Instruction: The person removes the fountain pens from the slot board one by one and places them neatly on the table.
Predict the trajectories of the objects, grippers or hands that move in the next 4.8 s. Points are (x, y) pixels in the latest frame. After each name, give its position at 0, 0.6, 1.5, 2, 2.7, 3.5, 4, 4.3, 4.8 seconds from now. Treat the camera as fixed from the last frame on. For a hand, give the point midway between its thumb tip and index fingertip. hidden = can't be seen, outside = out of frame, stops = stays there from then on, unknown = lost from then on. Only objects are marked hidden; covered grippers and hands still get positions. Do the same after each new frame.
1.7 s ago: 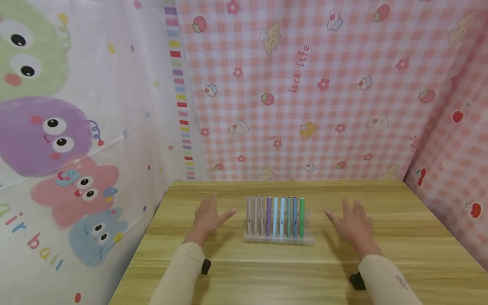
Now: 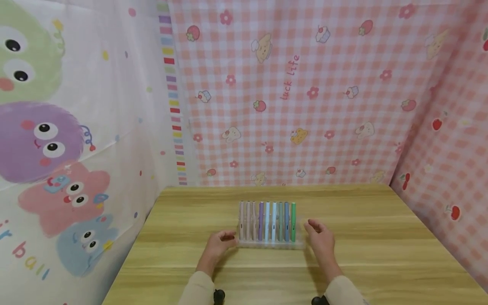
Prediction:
bright green fountain pen: (294, 223) (294, 223) (293, 222) (299, 219) (320, 216) (318, 221) (317, 225) stops
right hand: (304, 219) (296, 221) (290, 221) (295, 216) (313, 214) (310, 220) stops

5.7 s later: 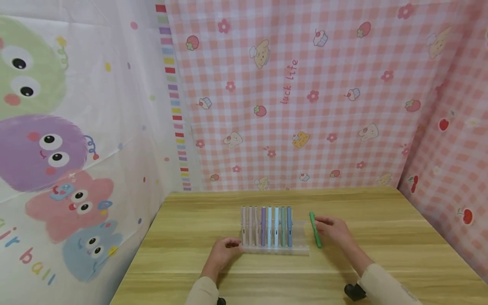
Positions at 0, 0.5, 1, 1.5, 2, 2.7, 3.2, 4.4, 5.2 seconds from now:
dark blue fountain pen: (290, 227) (290, 227) (290, 227) (290, 227) (289, 226) (290, 222) (309, 210) (326, 226) (323, 229)
right hand: (311, 217) (303, 217) (294, 222) (288, 226) (286, 227) (287, 220) (305, 208) (323, 223) (320, 225)

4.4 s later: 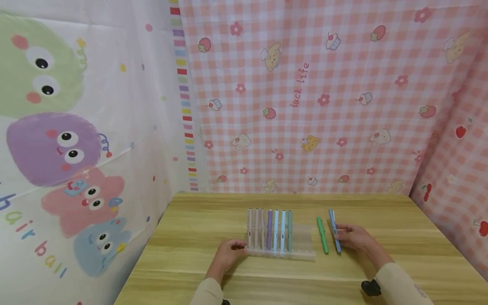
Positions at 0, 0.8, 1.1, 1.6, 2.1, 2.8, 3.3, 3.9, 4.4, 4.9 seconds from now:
right hand: (330, 229) (328, 230) (327, 230) (327, 230) (328, 228) (313, 224) (305, 229) (291, 231) (287, 231) (286, 230)

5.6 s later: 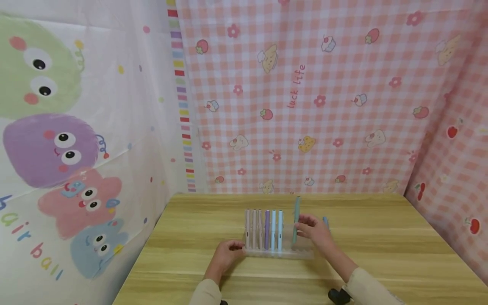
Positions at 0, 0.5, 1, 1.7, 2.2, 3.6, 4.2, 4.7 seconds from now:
gray-green fountain pen: (296, 219) (325, 214) (339, 221) (340, 233) (340, 233) (335, 237) stops
right hand: (293, 218) (320, 210) (334, 218) (335, 228) (334, 229) (329, 224) (315, 211) (297, 213)

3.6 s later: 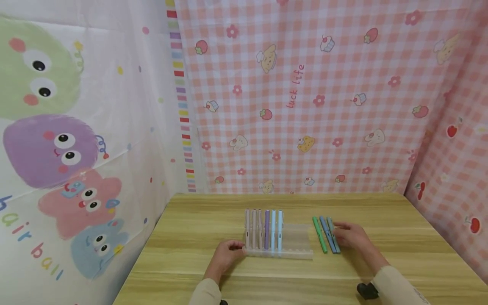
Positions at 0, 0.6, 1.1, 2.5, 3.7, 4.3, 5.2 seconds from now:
light blue fountain pen: (280, 230) (280, 230) (280, 230) (279, 231) (285, 221) (299, 212) (331, 211)
right hand: (329, 224) (315, 211) (296, 213) (276, 231) (282, 218) (295, 209) (325, 208)

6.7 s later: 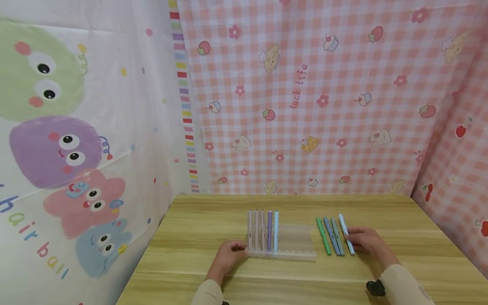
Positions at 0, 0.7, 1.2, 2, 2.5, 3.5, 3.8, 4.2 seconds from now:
right hand: (340, 231) (340, 231) (343, 230) (322, 209) (295, 219) (274, 231) (273, 233) (274, 229)

